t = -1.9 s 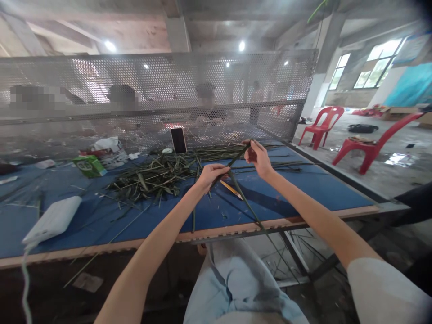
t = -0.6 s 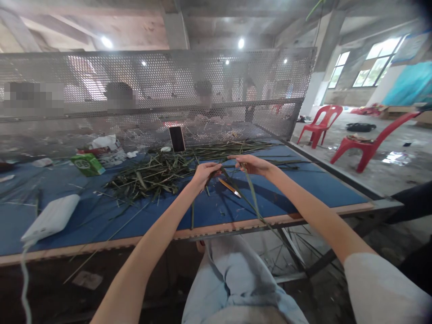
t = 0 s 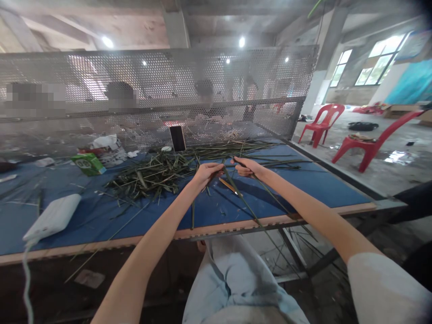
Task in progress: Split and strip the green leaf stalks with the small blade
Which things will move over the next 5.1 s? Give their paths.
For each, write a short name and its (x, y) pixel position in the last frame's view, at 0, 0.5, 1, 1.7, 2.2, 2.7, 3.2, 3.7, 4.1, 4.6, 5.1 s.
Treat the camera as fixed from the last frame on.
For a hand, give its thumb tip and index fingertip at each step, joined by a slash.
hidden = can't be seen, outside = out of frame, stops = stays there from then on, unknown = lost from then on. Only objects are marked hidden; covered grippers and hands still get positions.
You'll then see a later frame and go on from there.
right hand: (233, 157)/(232, 165) (227, 170)/(233, 175) (230, 156)/(228, 166) (227, 165)/(231, 169) (228, 169)/(227, 172) (227, 165)/(228, 171) (227, 163)/(229, 165) (229, 161)/(233, 161) (228, 164)/(231, 164) (234, 155)/(231, 157) (230, 159)/(233, 165)

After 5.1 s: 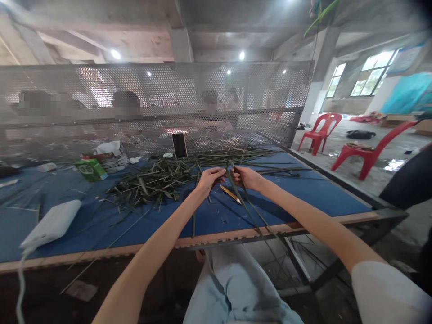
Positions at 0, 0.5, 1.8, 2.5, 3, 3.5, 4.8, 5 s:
left hand: (228, 170)/(227, 172) (229, 171)/(227, 173) (226, 170)/(226, 171) (222, 167)/(221, 167) (220, 165)/(219, 167) (226, 169)/(225, 170) (229, 171)/(228, 171) (230, 172)/(229, 172)
right hand: (232, 166)/(234, 172) (228, 168)/(233, 175) (232, 178)/(227, 162) (225, 180)/(220, 165) (226, 180)/(221, 166) (227, 175)/(224, 166) (231, 173)/(228, 172) (230, 173)/(231, 171)

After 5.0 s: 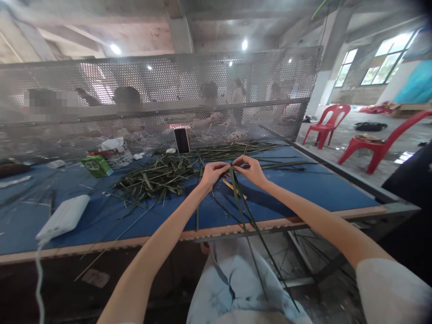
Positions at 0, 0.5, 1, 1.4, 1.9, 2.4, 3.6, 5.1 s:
left hand: (232, 166)/(231, 167) (231, 172)/(234, 167) (228, 171)/(231, 169) (225, 170)/(231, 167) (228, 171)/(233, 169) (234, 168)/(233, 169) (222, 163)/(225, 165) (235, 171)/(234, 171)
right hand: (232, 167)/(233, 165) (232, 168)/(236, 167) (230, 170)/(235, 172) (228, 171)/(232, 174) (230, 169)/(231, 169) (232, 169)/(231, 170) (241, 158)/(237, 158) (231, 167)/(234, 172)

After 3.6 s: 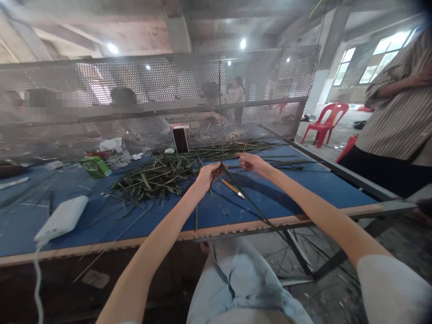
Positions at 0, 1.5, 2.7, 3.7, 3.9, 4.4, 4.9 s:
long green split leaf stalk: (223, 168) (231, 171) stops
left hand: (221, 163)/(224, 165) (234, 170)/(233, 171) (229, 164)/(228, 167) (231, 165)/(230, 167) stops
right hand: (239, 158)/(236, 157) (229, 167)/(233, 172) (243, 155)/(240, 154) (231, 166)/(230, 164) (230, 166)/(231, 167) (231, 164)/(230, 169) (230, 165)/(236, 172)

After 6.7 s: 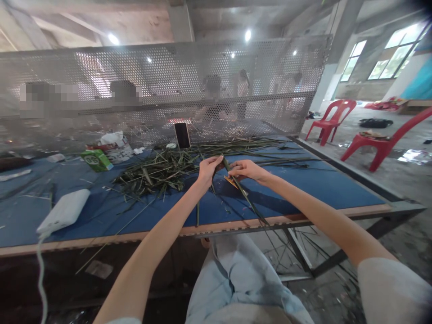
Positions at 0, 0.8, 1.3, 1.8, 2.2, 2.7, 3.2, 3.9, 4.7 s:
left hand: (225, 156)/(224, 159) (228, 158)/(226, 158) (233, 161)/(231, 158) (232, 159)/(231, 160) (228, 157)/(227, 157) (232, 160)/(228, 159) (231, 160)/(234, 159) (231, 158)/(229, 161) (233, 162)/(231, 165)
right hand: (228, 174)/(228, 172) (228, 173)/(232, 177) (230, 164)/(234, 174) (228, 168)/(231, 177) (230, 165)/(227, 175) (231, 165)/(231, 165) (233, 162)/(233, 163) (233, 161)/(233, 163) (234, 165)/(231, 165)

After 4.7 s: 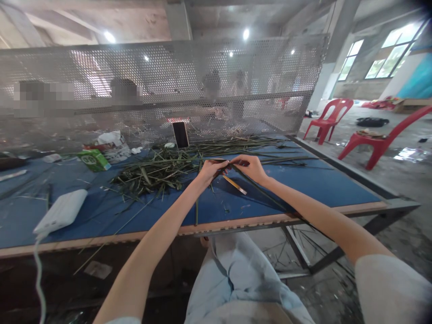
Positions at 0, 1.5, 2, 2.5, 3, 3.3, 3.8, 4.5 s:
right hand: (232, 164)/(230, 164) (237, 153)/(240, 160) (244, 148)/(243, 156) (231, 161)/(229, 165) (232, 160)/(233, 164) (232, 161)/(232, 165) (240, 150)/(239, 157) (247, 145)/(246, 148)

